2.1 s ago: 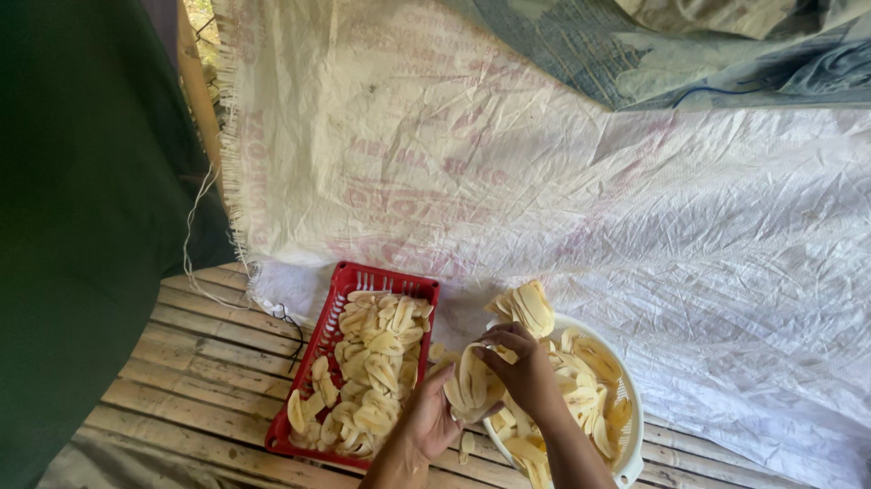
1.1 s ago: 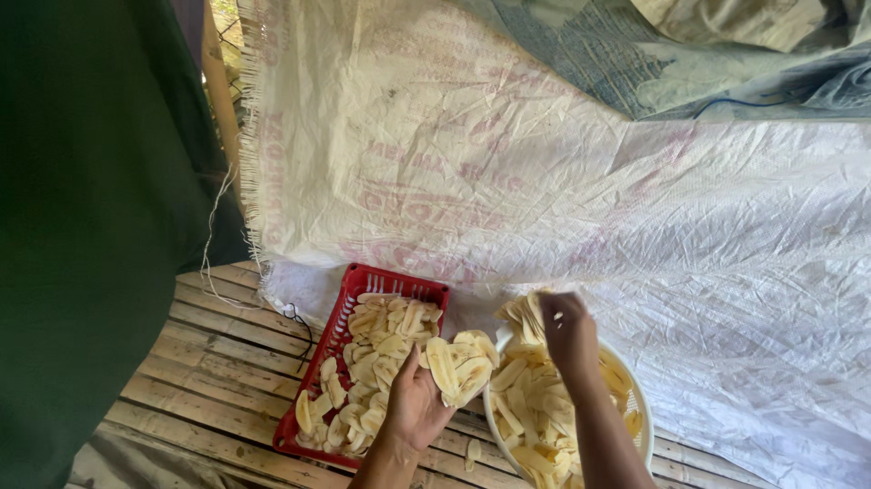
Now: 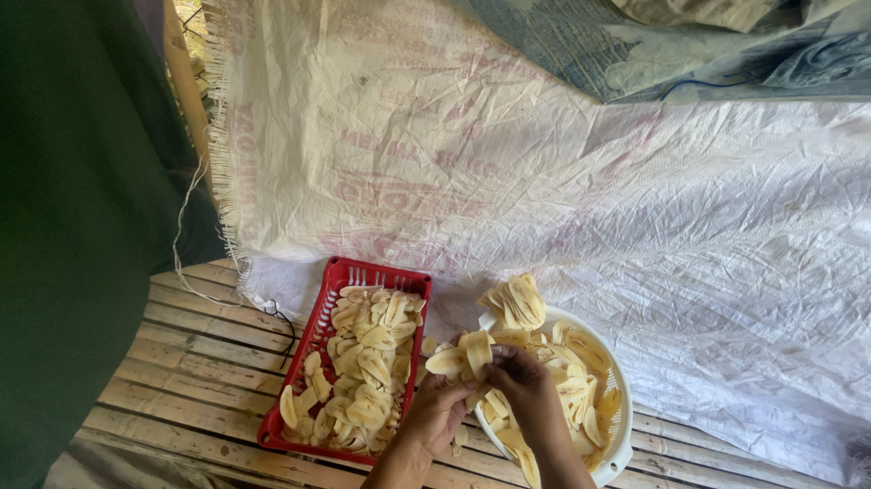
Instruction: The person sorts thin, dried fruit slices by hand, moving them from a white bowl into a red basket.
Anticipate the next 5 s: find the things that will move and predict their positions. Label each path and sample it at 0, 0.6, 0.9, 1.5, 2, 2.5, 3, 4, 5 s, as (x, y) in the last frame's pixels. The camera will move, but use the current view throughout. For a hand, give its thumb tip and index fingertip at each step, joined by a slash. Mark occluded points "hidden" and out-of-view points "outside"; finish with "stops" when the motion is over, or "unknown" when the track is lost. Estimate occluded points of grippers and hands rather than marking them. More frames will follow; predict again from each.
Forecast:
handful of pale banana slices: (463, 360) (465, 363) (483, 369) (471, 369) (486, 387) (487, 385) (492, 385) (481, 381) (469, 357)
left hand: (471, 381)/(466, 345) (448, 359)/(465, 340) (468, 370)/(490, 364) (460, 378)/(472, 355) (491, 403)/(495, 370) (488, 406)/(490, 363) (477, 387)/(491, 375) (473, 375)/(479, 379) (467, 363)/(467, 341)
right hand: (489, 369)/(485, 355) (589, 365)/(589, 352) (490, 423)/(483, 398) (576, 404)/(578, 372) (497, 406)/(505, 382) (495, 415)/(503, 403) (574, 380)/(566, 377) (540, 386)/(543, 376) (536, 275)/(530, 262)

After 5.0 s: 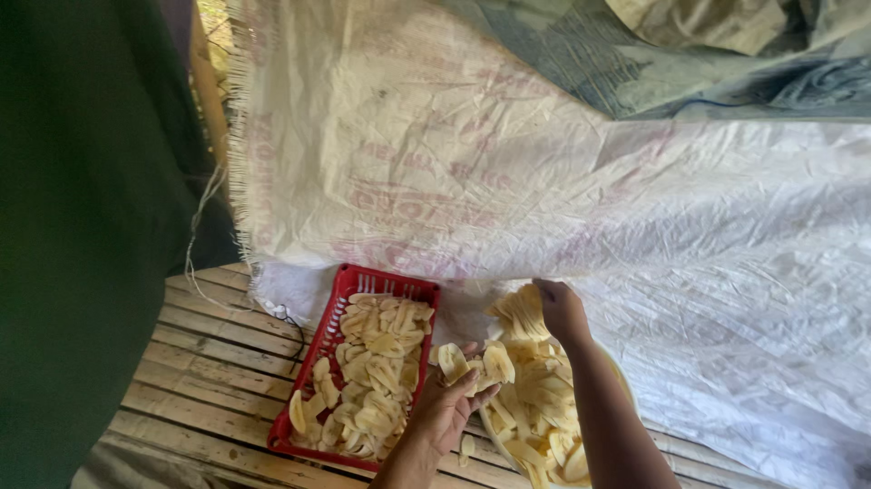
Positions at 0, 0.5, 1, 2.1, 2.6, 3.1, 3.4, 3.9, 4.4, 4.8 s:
handful of pale banana slices: (476, 365) (480, 371) (487, 381) (482, 375) (486, 368) (489, 378) (501, 385) (514, 388) (493, 380) (502, 386)
left hand: (474, 371)/(475, 349) (497, 382)/(496, 360) (503, 395)/(500, 371) (457, 355)/(491, 350) (480, 374)/(497, 357) (485, 399)/(501, 365) (481, 382)/(500, 362) (508, 404)/(515, 373) (495, 381)/(497, 381) (507, 399)/(499, 371)
right hand: (544, 286)/(538, 273) (499, 387)/(509, 359) (516, 387)/(525, 362) (621, 356)/(611, 348) (491, 406)/(492, 380) (511, 403)/(508, 387) (593, 383)/(593, 367) (529, 401)/(532, 385) (550, 396)/(555, 377) (512, 400)/(511, 391)

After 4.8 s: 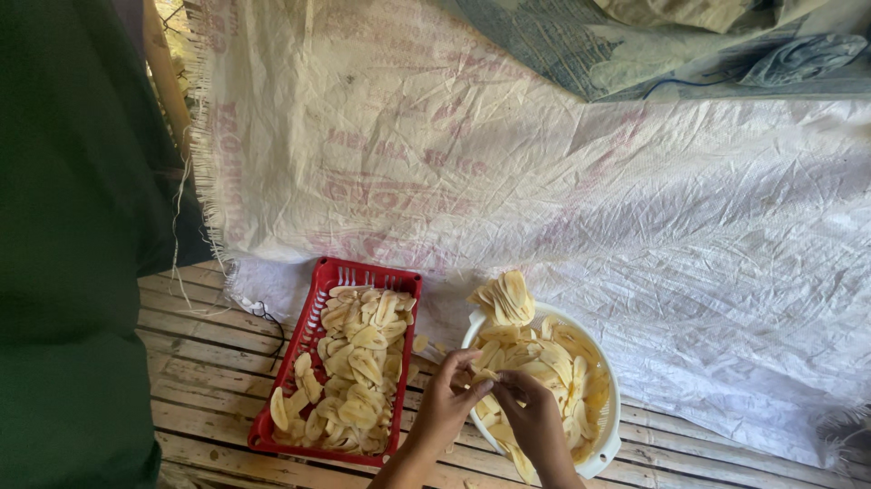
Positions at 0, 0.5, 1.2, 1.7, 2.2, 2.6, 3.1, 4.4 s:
handful of pale banana slices: (485, 374) (488, 384) (454, 369) (472, 370) hidden hidden hidden hidden
left hand: (490, 386)/(481, 359) (485, 390)/(485, 366) (441, 363)/(454, 339) (470, 373)/(469, 358) (422, 350)/(426, 348) (507, 366)/(506, 360) (368, 404)/(343, 388) (442, 359)/(455, 346)
right hand: (495, 387)/(494, 377) (494, 392)/(489, 387) (550, 368)/(551, 356) (494, 382)/(491, 365) (544, 385)/(536, 368) (523, 366)/(519, 352) (567, 365)/(563, 361) (506, 386)/(509, 376)

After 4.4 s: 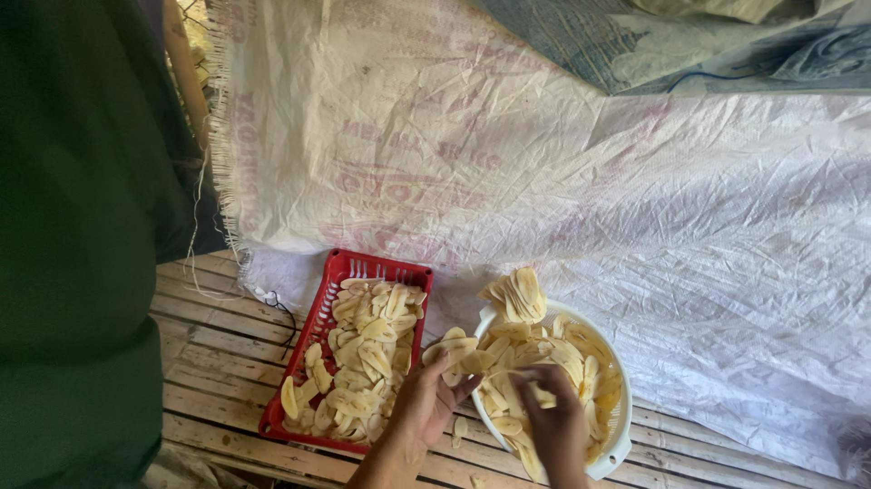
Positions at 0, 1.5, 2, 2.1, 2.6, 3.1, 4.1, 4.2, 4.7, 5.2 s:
small bunch of pale banana slices: (457, 356) (482, 390) (486, 398) (487, 400) (481, 378) (489, 380) (490, 369) (490, 363) (493, 371) (491, 373)
left hand: (453, 356)/(466, 343) (464, 372)/(493, 369) (471, 378)/(494, 377) (469, 379)/(493, 379) (463, 367)/(482, 364) (482, 394)/(487, 369) (488, 387)/(491, 364) (486, 388)/(488, 363) (489, 389)/(491, 365) (477, 377)/(484, 369)
right hand: (517, 385)/(520, 375) (499, 393)/(495, 372) (510, 389)/(511, 376) (510, 390)/(511, 380) (495, 395)/(503, 382) (488, 385)/(500, 364) (500, 380)/(506, 360) (501, 379)/(506, 359) (495, 386)/(505, 357) (517, 386)/(522, 362)

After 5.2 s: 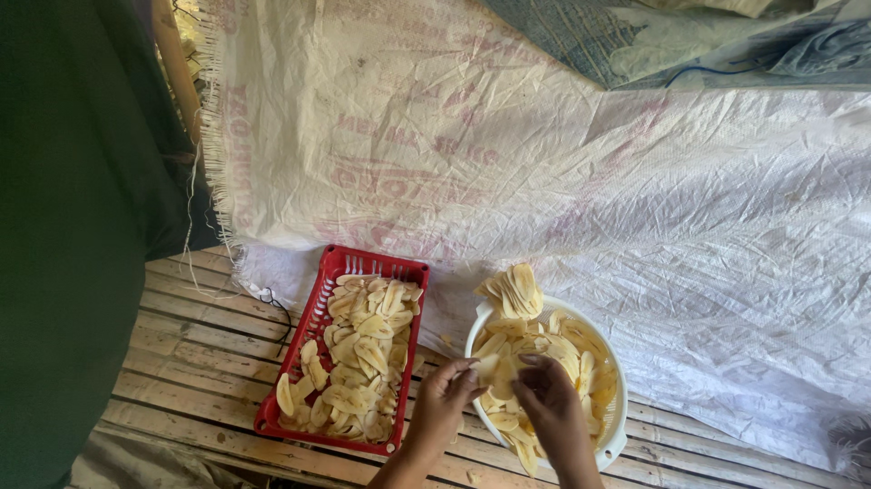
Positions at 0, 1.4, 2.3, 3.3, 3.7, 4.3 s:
left hand: (475, 375)/(482, 367) (471, 363)/(476, 366) (360, 329)/(328, 315) (362, 340)/(335, 331) (369, 338)/(357, 331) (343, 321)/(342, 323)
right hand: (515, 384)/(521, 360) (567, 373)/(583, 355) (590, 382)/(591, 368) (556, 388)/(555, 374) (541, 389)/(540, 377) (532, 389)/(529, 374)

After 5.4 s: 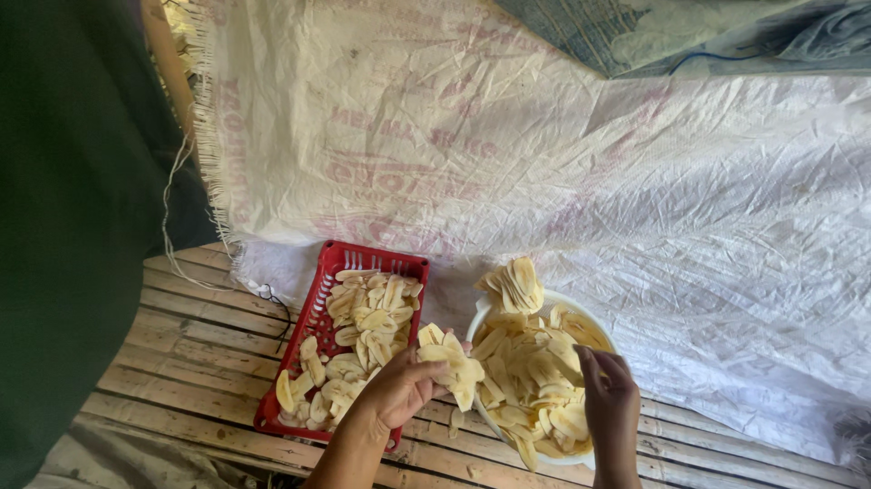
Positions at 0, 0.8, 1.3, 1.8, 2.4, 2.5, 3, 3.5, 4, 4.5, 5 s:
large bunch of pale banana slices: (450, 364) (465, 366) (468, 372) (475, 364) (480, 376) (477, 374) (462, 357) (465, 361) (465, 360) (449, 357) (458, 355)
left hand: (444, 364)/(463, 347) (469, 387)/(474, 365) (459, 380)/(466, 367) (469, 383)/(474, 361) (478, 395)/(487, 373) (474, 392)/(480, 370) (461, 372)/(462, 351) (472, 379)/(473, 368) (462, 369)/(464, 358) (440, 351)/(448, 346) (460, 352)/(467, 352)
right hand: (578, 353)/(578, 344) (479, 387)/(474, 362) (510, 365)/(505, 343) (488, 402)/(493, 367) (490, 415)/(503, 384) (490, 413)/(501, 385) (548, 374)/(547, 351) (476, 370)/(479, 349) (532, 347)/(522, 338) (583, 329)/(584, 322) (490, 379)/(491, 368)

